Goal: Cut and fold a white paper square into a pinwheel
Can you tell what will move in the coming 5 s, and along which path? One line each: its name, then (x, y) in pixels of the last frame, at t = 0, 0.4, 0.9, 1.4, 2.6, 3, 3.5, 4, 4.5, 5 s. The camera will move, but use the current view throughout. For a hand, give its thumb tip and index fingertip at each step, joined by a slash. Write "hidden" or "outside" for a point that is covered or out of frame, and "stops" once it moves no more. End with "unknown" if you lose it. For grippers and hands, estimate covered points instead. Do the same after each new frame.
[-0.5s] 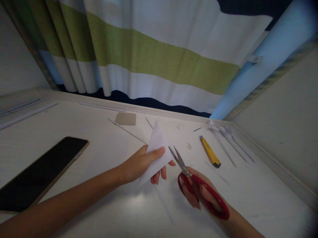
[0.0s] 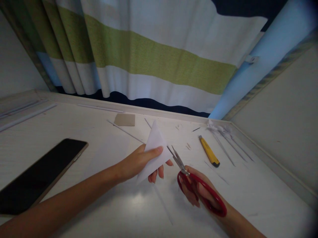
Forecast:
red-handled scissors: (189, 177) (189, 180) (187, 180) (186, 180) stops
white paper folded into a triangle: (156, 151) (159, 155) (162, 163) (162, 164) (161, 163) (160, 166) (161, 169) stops
left hand: (164, 148)/(174, 163) (166, 151)/(176, 168) (169, 156)/(179, 177) (170, 158)/(179, 180) (167, 151)/(167, 170) (167, 154)/(165, 167) (163, 150)/(160, 171) stops
right hand: (198, 186)/(184, 184) (195, 185)/(183, 185) (191, 184)/(180, 186) (190, 183)/(180, 187) (189, 183)/(181, 188) (187, 182)/(178, 187) (187, 183)/(179, 189) (188, 183)/(179, 188) stops

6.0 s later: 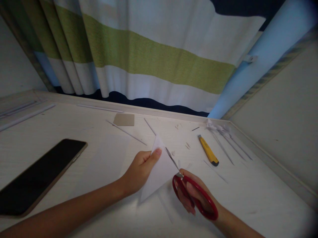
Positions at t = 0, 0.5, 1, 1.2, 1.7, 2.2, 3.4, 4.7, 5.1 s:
left hand: (162, 151)/(160, 171) (162, 151)/(158, 171) (161, 151)/(158, 170) (162, 151)/(158, 170) (162, 151)/(158, 170) (163, 152)/(159, 173) (163, 153)/(160, 172) (165, 156)/(164, 177) (165, 156)/(165, 177)

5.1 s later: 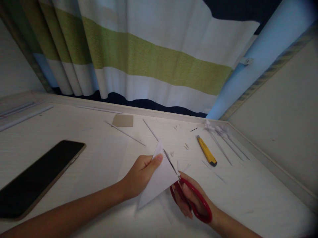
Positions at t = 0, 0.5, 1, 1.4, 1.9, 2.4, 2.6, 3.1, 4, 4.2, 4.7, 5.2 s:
white paper folded into a triangle: (160, 175) (160, 176) (160, 176) (160, 178) (162, 181) (161, 181) (162, 182) (162, 185) (162, 189) (162, 189) (163, 189) (163, 192)
left hand: (164, 157)/(164, 178) (164, 157)/(163, 177) (164, 156)/(165, 176) (164, 157)/(165, 178) (166, 159)/(166, 182) (166, 160)/(164, 181) (166, 160)/(164, 182) (166, 161)/(164, 185) (168, 164)/(165, 189) (168, 163)/(168, 190) (167, 164)/(166, 189) (168, 167)/(168, 193)
right hand: (182, 184)/(176, 193) (180, 184)/(175, 192) (180, 184)/(175, 193) (182, 186)/(174, 192) (181, 186)/(174, 193) (179, 188)/(173, 191) (179, 189)/(175, 193) (184, 194)/(174, 191) (181, 193)/(176, 195) (180, 193)/(173, 195) (180, 195)/(175, 194) (181, 197)/(174, 191)

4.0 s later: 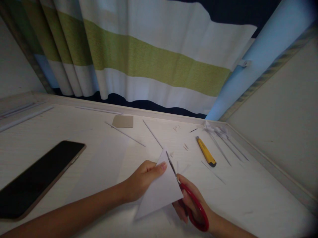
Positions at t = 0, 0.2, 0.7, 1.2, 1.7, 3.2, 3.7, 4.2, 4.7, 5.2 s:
red-handled scissors: (183, 186) (182, 187) (182, 187) (182, 188) (181, 187) (179, 189) stops
white paper folded into a triangle: (162, 188) (162, 189) (162, 189) (162, 192) (162, 191) (159, 191) (160, 192) (160, 193) stops
left hand: (168, 164)/(165, 189) (168, 164)/(167, 189) (167, 165)/(166, 189) (168, 167)/(168, 192) (168, 167)/(162, 190) (160, 158)/(153, 174) (160, 158)/(153, 174) (161, 159)/(154, 175) (162, 163)/(153, 180) (162, 163)/(154, 179)
right hand: (180, 193)/(175, 195) (179, 193)/(173, 195) (179, 195)/(174, 194) (180, 197)/(173, 192) (181, 195)/(176, 193) (179, 199)/(173, 195) (179, 197)/(173, 196) (180, 203)/(172, 195) (179, 202)/(172, 196) (178, 200)/(171, 197)

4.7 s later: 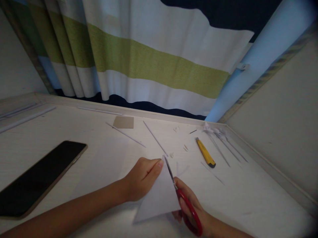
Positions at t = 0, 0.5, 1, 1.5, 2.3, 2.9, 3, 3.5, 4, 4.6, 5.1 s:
red-handled scissors: (178, 192) (178, 191) (178, 191) (178, 192) (178, 191) (178, 183) (180, 176) (181, 158) (169, 171) (165, 172) (163, 170)
white paper folded into a triangle: (160, 195) (160, 194) (160, 194) (160, 195) (160, 194) (159, 194) (158, 191) (141, 144) (136, 148) (139, 149) (142, 156)
left hand: (163, 163)/(154, 179) (163, 163)/(155, 178) (163, 163)/(154, 179) (164, 164)/(156, 180) (164, 164)/(156, 179) (163, 162)/(155, 177) (162, 160)/(153, 175) (141, 126)/(138, 138) (145, 131)/(144, 135) (148, 136)/(147, 139) (151, 143)/(150, 148)
right hand: (179, 201)/(172, 196) (178, 199)/(171, 196) (177, 199)/(171, 197) (179, 202)/(172, 196) (178, 199)/(171, 196) (178, 187)/(174, 191) (180, 178)/(176, 184) (181, 163)/(181, 158) (173, 177)/(170, 169) (170, 178)/(166, 171) (156, 145)/(155, 144)

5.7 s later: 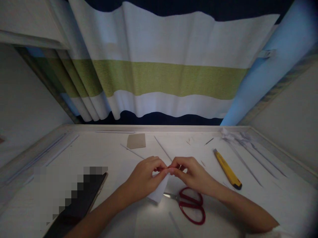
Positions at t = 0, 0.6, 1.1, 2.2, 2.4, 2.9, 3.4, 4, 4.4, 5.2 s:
white paper folded into a triangle: (159, 189) (167, 177) (171, 166) (166, 171) (166, 168) (166, 164) (168, 148) (165, 150) (165, 152) (163, 150)
left hand: (168, 170)/(167, 175) (160, 168)/(157, 176) (154, 168)/(151, 175) (154, 171)/(152, 183) (151, 168)/(154, 176) (149, 166)/(156, 170) (155, 155)/(159, 157) (162, 146)/(162, 139) (159, 141)/(164, 142) (163, 148)/(163, 140)
right hand: (169, 169)/(170, 174) (178, 156)/(181, 162) (183, 148)/(186, 153) (175, 150)/(178, 156) (176, 148)/(179, 153) (176, 145)/(177, 149) (178, 141)/(173, 135) (172, 143)/(167, 137) (180, 147)/(170, 145) (170, 153)/(167, 140)

